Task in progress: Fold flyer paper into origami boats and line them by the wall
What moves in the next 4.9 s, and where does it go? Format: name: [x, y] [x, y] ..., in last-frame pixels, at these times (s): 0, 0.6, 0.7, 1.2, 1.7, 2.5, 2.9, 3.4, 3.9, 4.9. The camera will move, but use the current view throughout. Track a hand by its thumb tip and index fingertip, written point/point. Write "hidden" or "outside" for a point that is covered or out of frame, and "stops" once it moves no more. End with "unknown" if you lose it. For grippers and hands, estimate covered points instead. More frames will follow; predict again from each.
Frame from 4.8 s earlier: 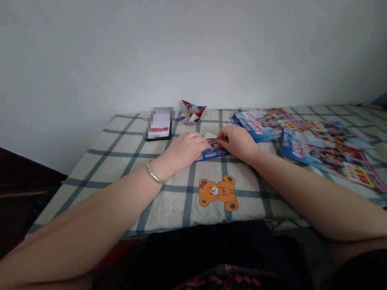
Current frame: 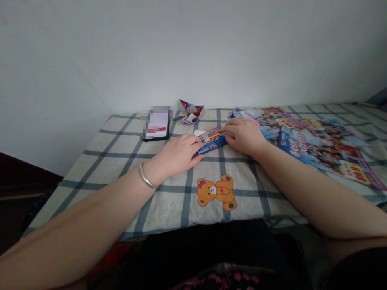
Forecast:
left hand: [202, 156]/[203, 146] [195, 154]/[187, 154] [194, 154]/[184, 157] [195, 147]/[189, 138] [196, 145]/[196, 127] [189, 132]/[194, 119] [193, 140]/[201, 139] [206, 161]/[211, 154] [207, 159]/[210, 152] [206, 160]/[213, 152]
right hand: [225, 135]/[220, 133] [223, 139]/[219, 139] [224, 139]/[221, 139] [222, 140]/[220, 139] [220, 141]/[214, 135] [224, 129]/[220, 130] [223, 137]/[219, 139] [223, 147]/[221, 150] [220, 147]/[220, 148] [216, 146]/[219, 144]

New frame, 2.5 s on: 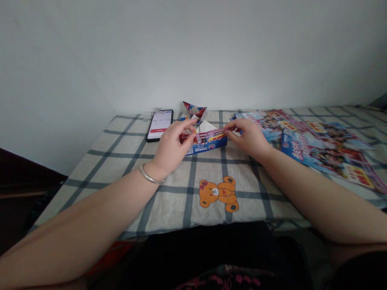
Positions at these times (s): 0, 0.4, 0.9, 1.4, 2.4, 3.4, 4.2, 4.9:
partly folded flyer paper: [205, 139] [208, 139] [211, 146] [209, 145] [206, 141] stops
left hand: [192, 133]/[196, 121] [195, 141]/[203, 141] [208, 162]/[213, 155] [209, 160]/[212, 154] [208, 161]/[215, 153] [211, 163]/[216, 152] [209, 160]/[213, 155] [214, 162]/[218, 151]
right hand: [226, 131]/[222, 131] [225, 138]/[221, 141] [225, 149]/[223, 151] [222, 148]/[222, 149] [218, 147]/[220, 145] [219, 148]/[215, 136] [221, 145]/[215, 131] [223, 144]/[215, 131]

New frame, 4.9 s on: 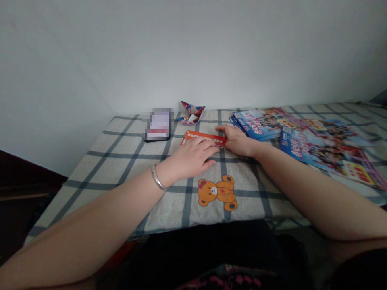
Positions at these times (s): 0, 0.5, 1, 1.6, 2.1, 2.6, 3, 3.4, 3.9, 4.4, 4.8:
partly folded flyer paper: [206, 139] [206, 141] [206, 140] [207, 142] [208, 143] stops
left hand: [213, 162]/[217, 151] [208, 158]/[209, 156] [204, 158]/[212, 148] [205, 157]/[211, 150] [196, 153]/[211, 146] [193, 149]/[206, 153] [203, 154]/[205, 156] [211, 167]/[209, 149] [207, 161]/[206, 144] [206, 158]/[206, 150] [203, 150]/[198, 150]
right hand: [222, 144]/[215, 130] [224, 144]/[214, 133] [222, 141]/[216, 142] [219, 152]/[217, 143] [221, 139]/[216, 134] [220, 145]/[213, 139] [229, 142]/[216, 130] [230, 141]/[217, 133] [223, 143]/[219, 144] [223, 149]/[223, 150] [224, 148]/[223, 148]

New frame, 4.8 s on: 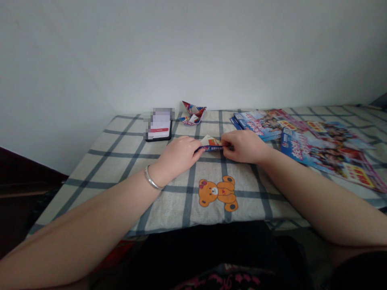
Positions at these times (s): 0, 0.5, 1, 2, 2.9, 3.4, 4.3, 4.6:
left hand: [204, 150]/[198, 150] [203, 148]/[199, 147] [202, 147]/[200, 143] [206, 152]/[216, 151] [197, 153]/[198, 155] [205, 159]/[213, 152] [206, 157]/[211, 150] [207, 158]/[206, 149]
right hand: [225, 149]/[224, 148] [216, 144]/[216, 144] [216, 143]/[219, 145] [223, 140]/[226, 142] [222, 141]/[224, 141] [217, 140]/[219, 140] [220, 138]/[219, 139] [217, 148]/[211, 146]

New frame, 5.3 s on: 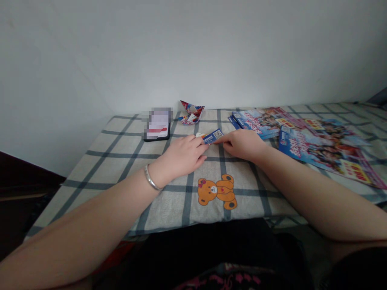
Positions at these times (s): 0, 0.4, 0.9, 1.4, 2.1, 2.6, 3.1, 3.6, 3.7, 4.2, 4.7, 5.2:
left hand: [205, 157]/[206, 148] [205, 157]/[206, 148] [200, 149]/[199, 149] [197, 147]/[197, 133] [195, 140]/[207, 134] [201, 149]/[208, 139] [201, 152]/[207, 147] [202, 150]/[201, 145] [201, 147]/[200, 145] [199, 142]/[196, 142] [205, 155]/[208, 151] [205, 155]/[208, 153]
right hand: [224, 143]/[215, 142] [232, 137]/[225, 138] [223, 135]/[220, 135] [217, 145]/[214, 139] [217, 144]/[214, 141] [217, 142]/[214, 141] [223, 139]/[217, 134] [218, 148]/[212, 145] [217, 150]/[211, 145] [216, 150]/[209, 142] [218, 147]/[214, 148] [215, 146]/[214, 146]

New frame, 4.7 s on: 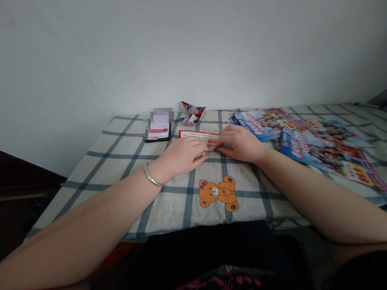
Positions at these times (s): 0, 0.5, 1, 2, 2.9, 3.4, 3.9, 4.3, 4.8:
right hand: [219, 148]/[215, 149] [216, 147]/[215, 147] [215, 146]/[216, 147] [218, 144]/[214, 125] [217, 143]/[213, 126] [218, 143]/[211, 125] [216, 145]/[205, 131] stops

